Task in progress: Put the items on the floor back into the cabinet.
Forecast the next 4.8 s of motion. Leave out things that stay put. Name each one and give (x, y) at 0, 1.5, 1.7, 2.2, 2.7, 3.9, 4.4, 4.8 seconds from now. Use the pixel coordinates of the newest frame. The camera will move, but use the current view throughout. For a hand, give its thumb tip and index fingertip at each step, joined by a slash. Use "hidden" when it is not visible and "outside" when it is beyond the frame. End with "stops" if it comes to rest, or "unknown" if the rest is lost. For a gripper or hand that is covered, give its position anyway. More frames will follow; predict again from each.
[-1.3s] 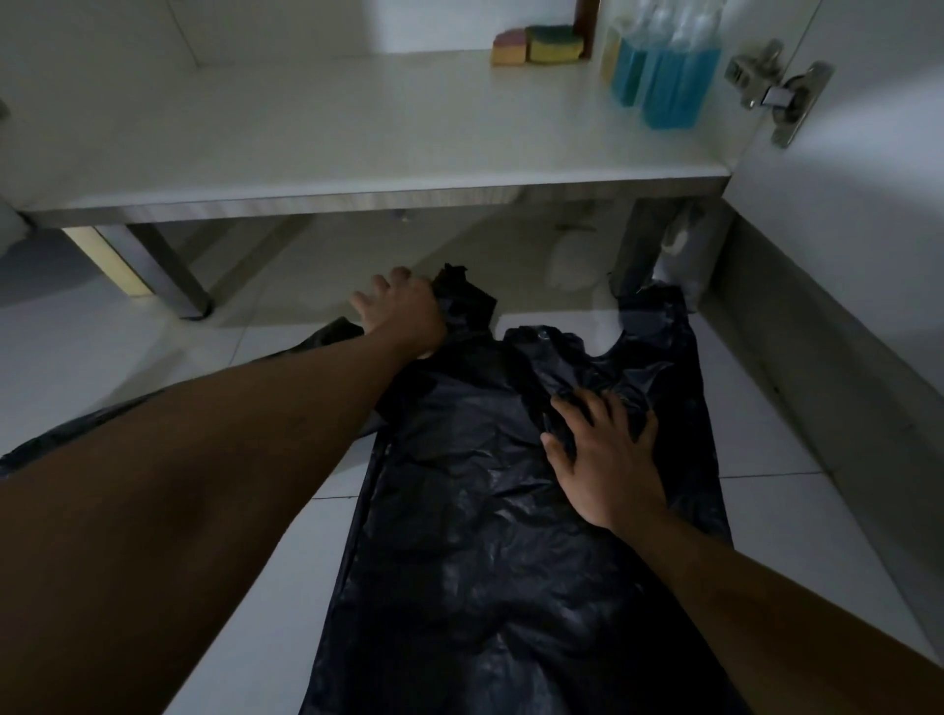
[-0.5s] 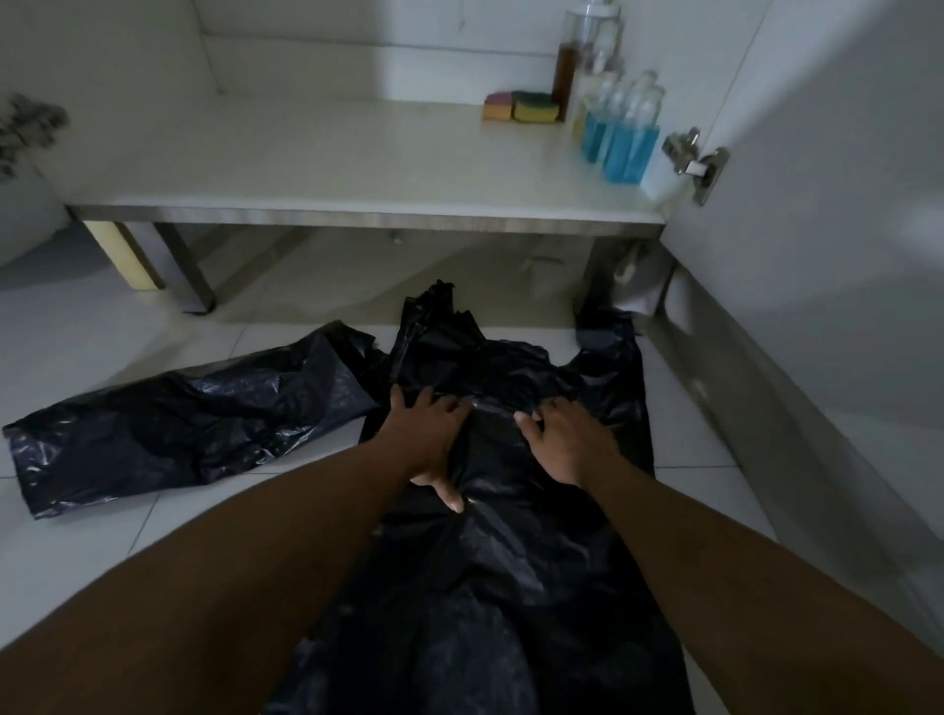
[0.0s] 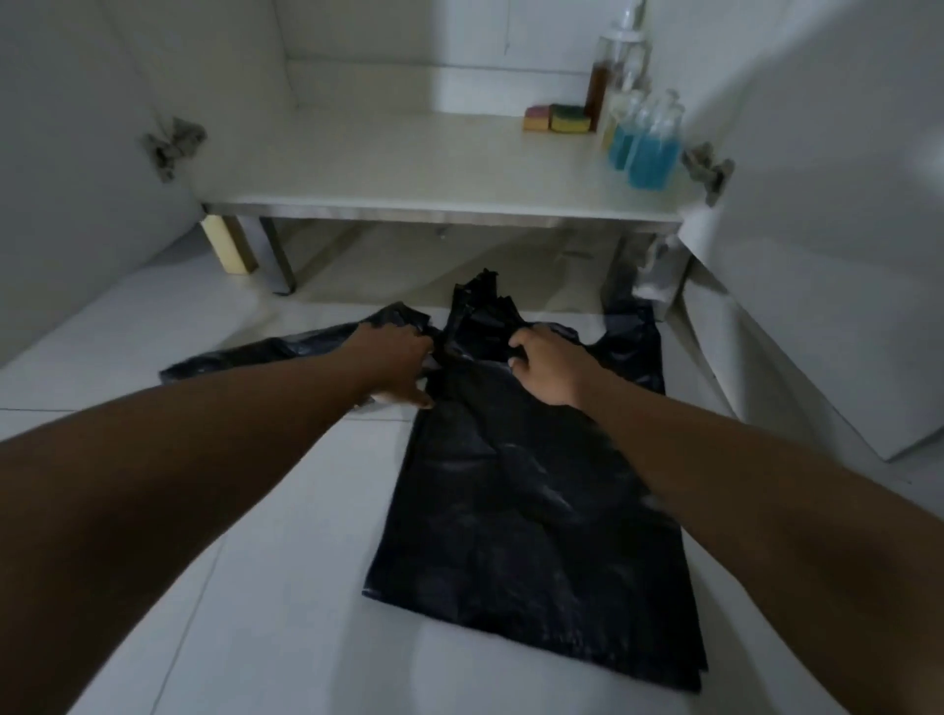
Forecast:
black plastic bag: (295, 346) (395, 233) (451, 256) (478, 280) (504, 248) (540, 395) (547, 429) (546, 448)
left hand: (435, 403)/(428, 345) (221, 153)/(217, 207) (378, 273)/(316, 200) (469, 177)/(433, 218) (444, 279)/(448, 345) (430, 426)/(444, 411) (432, 460)/(443, 438) (419, 479)/(427, 462)
right hand: (511, 357)/(512, 342) (503, 136)/(499, 133) (601, 135)/(588, 129) (650, 123)/(574, 215) (635, 110)/(587, 118) (642, 433)/(633, 425) (651, 505)/(648, 477) (682, 537)/(651, 507)

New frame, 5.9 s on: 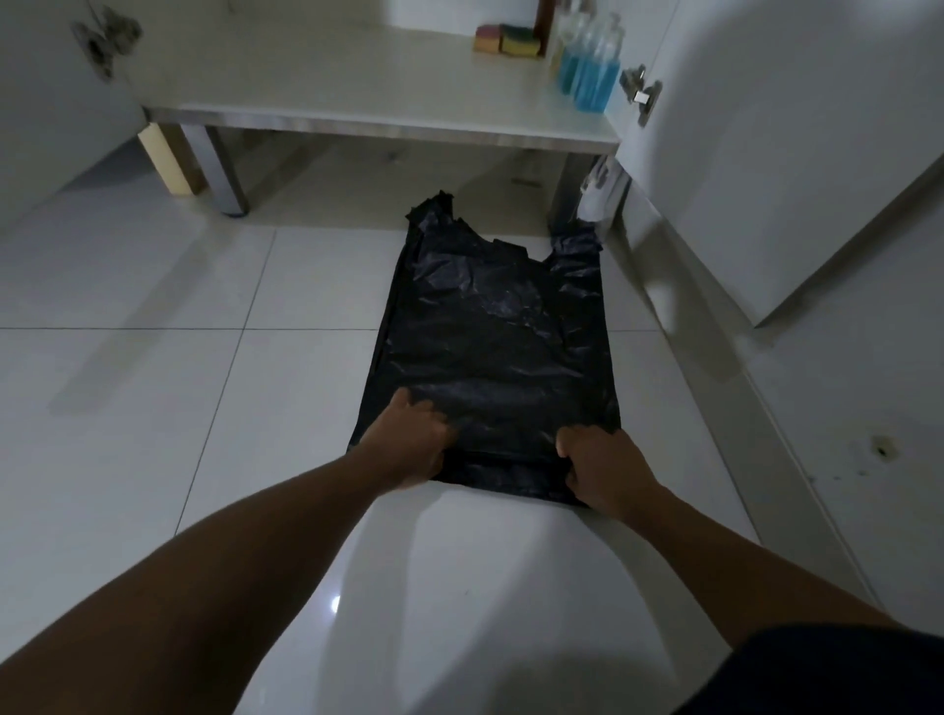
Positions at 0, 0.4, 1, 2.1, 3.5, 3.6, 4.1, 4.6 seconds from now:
black plastic bag: (494, 357) (494, 359) (498, 358) (487, 364) (505, 367) (497, 362) (485, 348) (483, 339)
left hand: (439, 451)/(446, 434) (435, 484)/(433, 461) (482, 392)/(457, 358) (480, 328)/(442, 300) (477, 316)/(442, 302) (471, 293)/(449, 302) (447, 276)/(418, 269) (443, 270)/(387, 234)
right hand: (574, 472)/(565, 454) (571, 504)/(581, 490) (538, 408)/(546, 401) (427, 215)/(439, 209) (534, 315)/(529, 308) (536, 310)/(533, 312) (527, 310)/(539, 318) (530, 294)/(534, 296)

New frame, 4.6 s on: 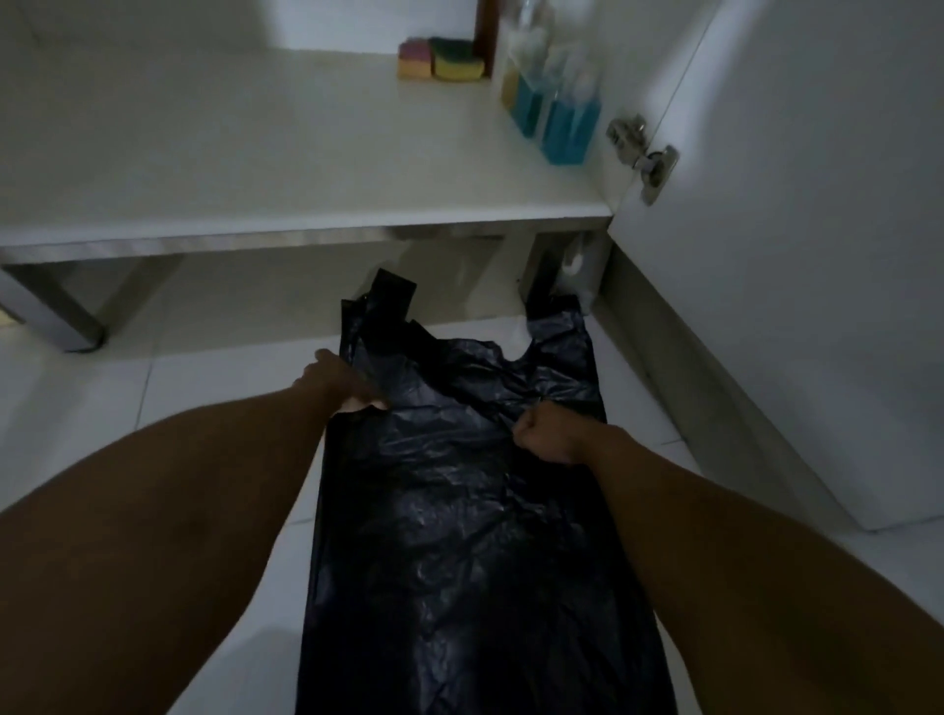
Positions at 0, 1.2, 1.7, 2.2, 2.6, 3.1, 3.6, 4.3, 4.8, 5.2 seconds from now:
black plastic bag: (465, 516) (473, 510) (475, 517) (479, 536) (483, 552) (481, 553) (484, 551) (480, 540) (457, 469) (457, 514)
left hand: (395, 408)/(310, 356) (356, 393)/(338, 391) (339, 388)/(343, 388) (336, 360)/(359, 388) (373, 432)/(363, 414) (368, 417)/(362, 395) (376, 410)/(357, 400) (363, 426)/(352, 418) (323, 357)/(311, 344) (328, 491)/(333, 443)
right hand: (520, 437)/(526, 444) (579, 388)/(580, 382) (589, 387)/(577, 382) (603, 341)/(566, 388) (576, 399)/(575, 399) (565, 437)/(569, 406) (571, 436)/(570, 408) (569, 428)/(578, 411) (568, 329)/(570, 314) (589, 434)/(565, 398)

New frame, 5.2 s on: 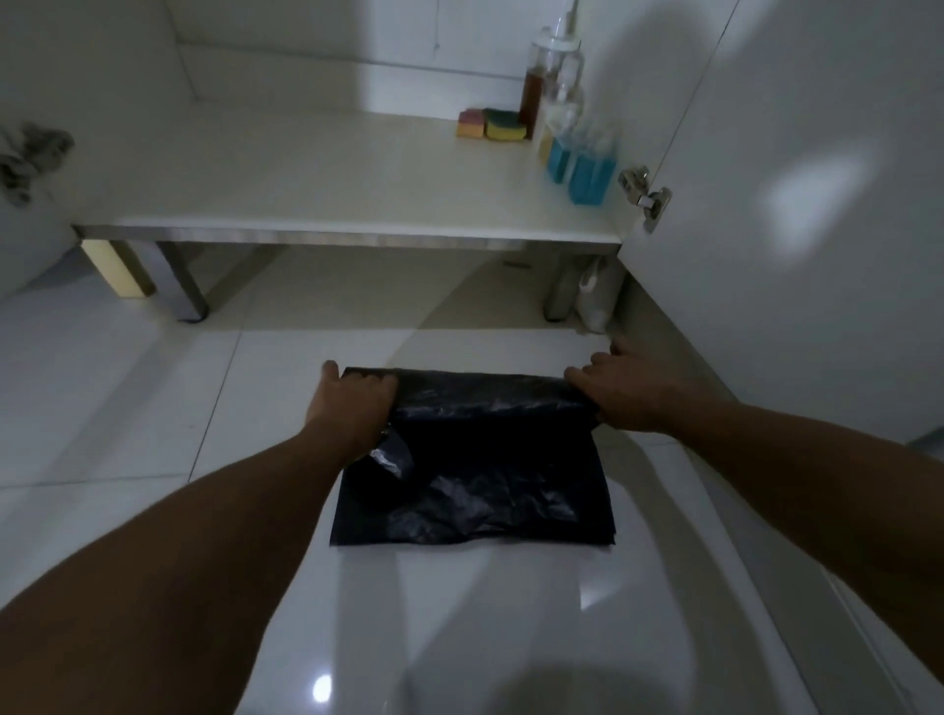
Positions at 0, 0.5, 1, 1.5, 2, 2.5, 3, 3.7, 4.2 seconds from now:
black plastic bag: (475, 454) (478, 473) (480, 471) (484, 467) (479, 473) (479, 472) (479, 477) (480, 482) (475, 484)
left hand: (375, 426)/(383, 389) (403, 513)/(381, 473) (366, 548)/(404, 458) (387, 441)/(394, 402) (401, 571)/(412, 475) (398, 492)/(405, 461) (398, 518)/(403, 470) (445, 504)/(402, 479) (451, 474)/(430, 420)
right hand: (589, 405)/(572, 375) (582, 491)/(558, 461) (584, 488)/(567, 462) (588, 472)/(578, 447) (582, 492)/(557, 447) (584, 497)/(555, 455) (583, 530)/(555, 484) (529, 479)/(550, 462) (444, 477)/(465, 426)

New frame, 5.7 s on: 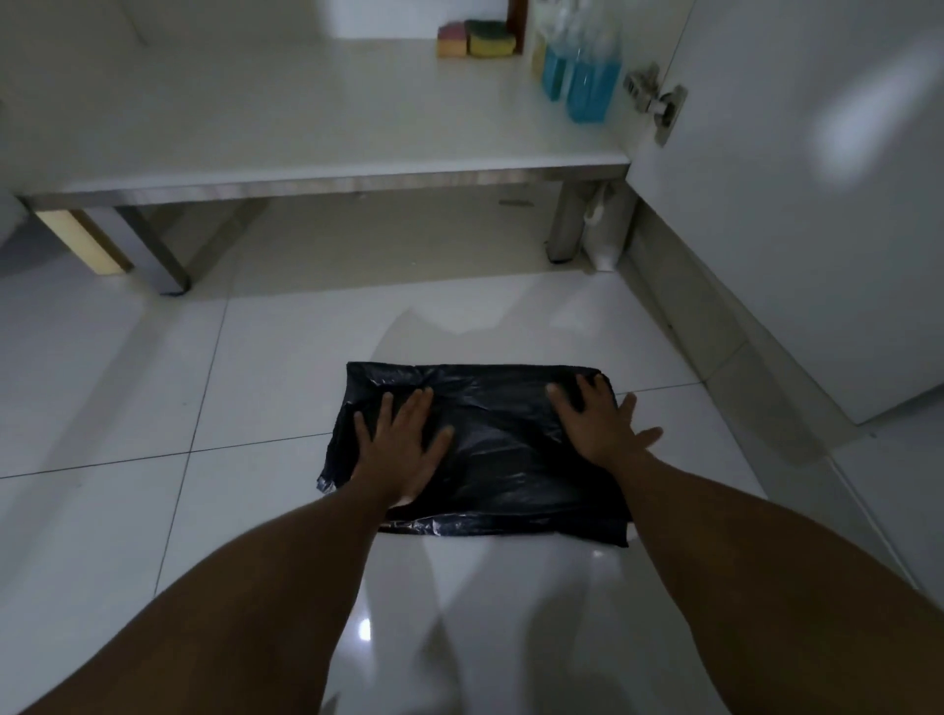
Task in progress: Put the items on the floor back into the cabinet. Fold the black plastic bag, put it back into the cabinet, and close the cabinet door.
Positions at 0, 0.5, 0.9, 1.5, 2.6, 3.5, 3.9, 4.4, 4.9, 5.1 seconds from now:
black plastic bag: (484, 450) (486, 451) (488, 455) (490, 452) outside outside outside hidden hidden hidden
wooden cabinet door: (804, 177) (804, 177) (804, 177) (804, 177) (804, 177) (804, 177) (804, 177) (804, 177) (804, 177) outside
left hand: (450, 425)/(428, 385) (387, 418)/(337, 421) (383, 447)/(357, 440) (395, 426)/(363, 422) (55, 15)/(75, 38) (143, 126)/(150, 149) (99, 89)/(120, 150) outside unknown
right hand: (546, 387)/(578, 376) (589, 413)/(610, 431) (579, 426)/(606, 431) (594, 436)/(595, 434) outside outside (187, 40)/(201, 65) outside unknown

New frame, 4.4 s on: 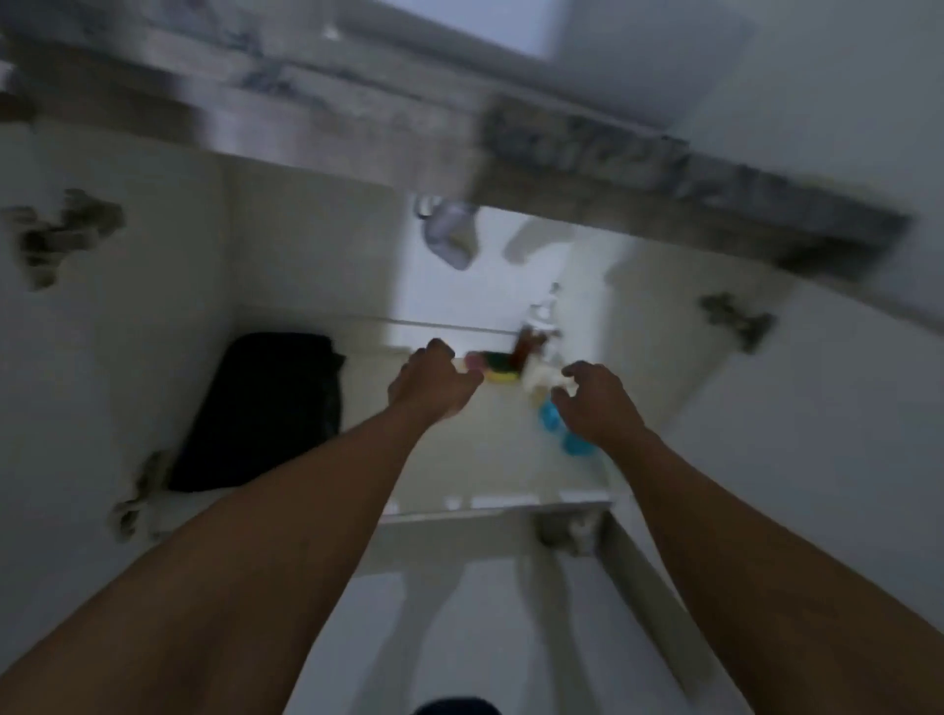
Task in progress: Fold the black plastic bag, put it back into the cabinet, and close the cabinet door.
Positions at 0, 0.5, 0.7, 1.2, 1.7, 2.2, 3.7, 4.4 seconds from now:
wooden cabinet door: (826, 472) (826, 472) (853, 549) (801, 550) (642, 465) (635, 422) (593, 428) (593, 428)
wooden cabinet door: (52, 427) (52, 427) (52, 427) (52, 427) (52, 427) (52, 427) outside (277, 505)
left hand: (483, 368)/(450, 358) outside outside outside (722, 301)/(708, 283) (605, 299)/(600, 252) unknown
right hand: (551, 390)/(562, 373) outside outside outside (774, 316)/(747, 291) (640, 310)/(655, 251) unknown

